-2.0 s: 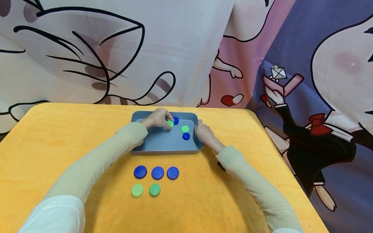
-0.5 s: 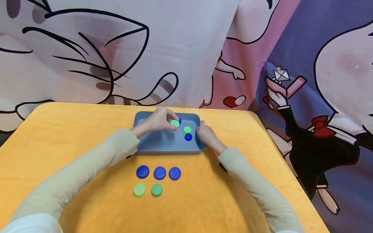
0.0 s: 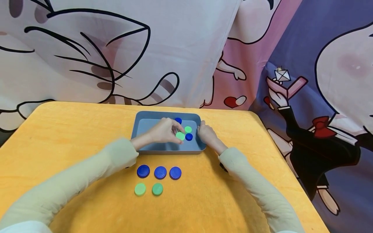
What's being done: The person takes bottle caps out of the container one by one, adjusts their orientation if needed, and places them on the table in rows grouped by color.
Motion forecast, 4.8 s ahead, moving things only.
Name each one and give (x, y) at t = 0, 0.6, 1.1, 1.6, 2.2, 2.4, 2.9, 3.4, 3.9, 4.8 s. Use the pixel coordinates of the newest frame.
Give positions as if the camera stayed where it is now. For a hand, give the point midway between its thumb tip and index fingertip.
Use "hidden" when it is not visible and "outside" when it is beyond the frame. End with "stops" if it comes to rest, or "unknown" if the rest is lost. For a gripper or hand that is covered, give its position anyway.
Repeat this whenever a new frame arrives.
light green bottle cap: (181, 136) (181, 154) (178, 170) (177, 183) (175, 189) stops
left hand: (183, 139) (184, 158) (181, 176) (180, 189) (178, 195) (177, 195) (176, 194) (179, 191) (180, 180) (188, 143)

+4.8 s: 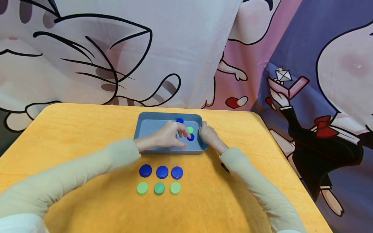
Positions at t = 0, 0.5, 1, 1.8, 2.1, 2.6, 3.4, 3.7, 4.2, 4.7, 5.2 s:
small blue bottle cap: (180, 121) (180, 121) (180, 121) (180, 122) (179, 122) (180, 124) (181, 126) (182, 126) (185, 127) (185, 137) (188, 146)
left hand: (189, 143) (193, 127) (190, 121) (184, 125) (183, 125) (184, 126) (183, 127) (184, 127) (186, 128) (188, 140) (191, 149)

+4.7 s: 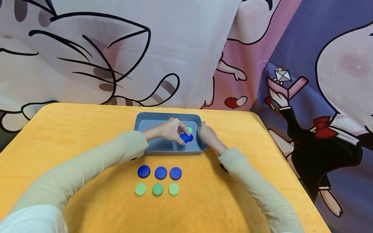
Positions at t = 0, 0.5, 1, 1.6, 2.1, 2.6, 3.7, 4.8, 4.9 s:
small blue bottle cap: (184, 138) (187, 147) (190, 159) (191, 170) (190, 174) stops
left hand: (187, 140) (190, 150) (193, 162) (194, 174) (193, 179) (193, 179) (196, 157) (195, 119) (195, 117)

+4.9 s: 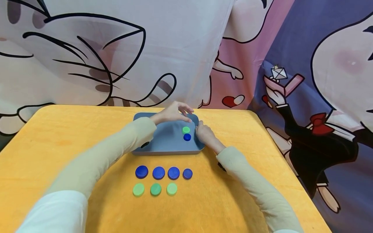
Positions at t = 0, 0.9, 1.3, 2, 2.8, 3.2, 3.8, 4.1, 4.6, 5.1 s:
light green bottle cap: (186, 130) (186, 131) (187, 130) (187, 129) (190, 125) (188, 128) (194, 141) (195, 152) (191, 177) (187, 190)
left hand: (192, 117) (188, 127) (188, 130) (189, 130) (192, 127) (190, 130) (197, 144) (198, 155) (194, 181) (192, 194)

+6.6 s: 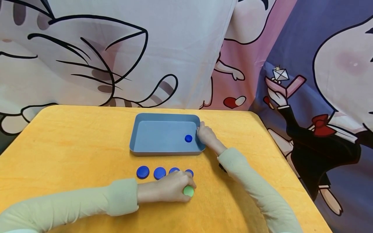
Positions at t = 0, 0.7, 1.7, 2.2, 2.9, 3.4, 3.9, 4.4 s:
left hand: (193, 195) (193, 172) (193, 137) (192, 136) (191, 139) (190, 140) (190, 135) (190, 144)

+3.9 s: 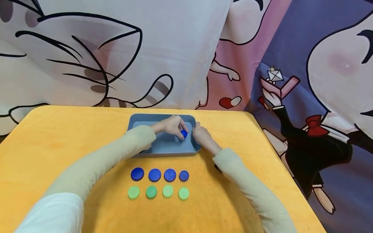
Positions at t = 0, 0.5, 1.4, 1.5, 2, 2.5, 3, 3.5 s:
small blue bottle cap: (184, 134) (184, 142) (197, 172) (198, 173) (197, 178) stops
left hand: (186, 136) (186, 144) (200, 176) (201, 178) (200, 182) (199, 182) (189, 165) (132, 136)

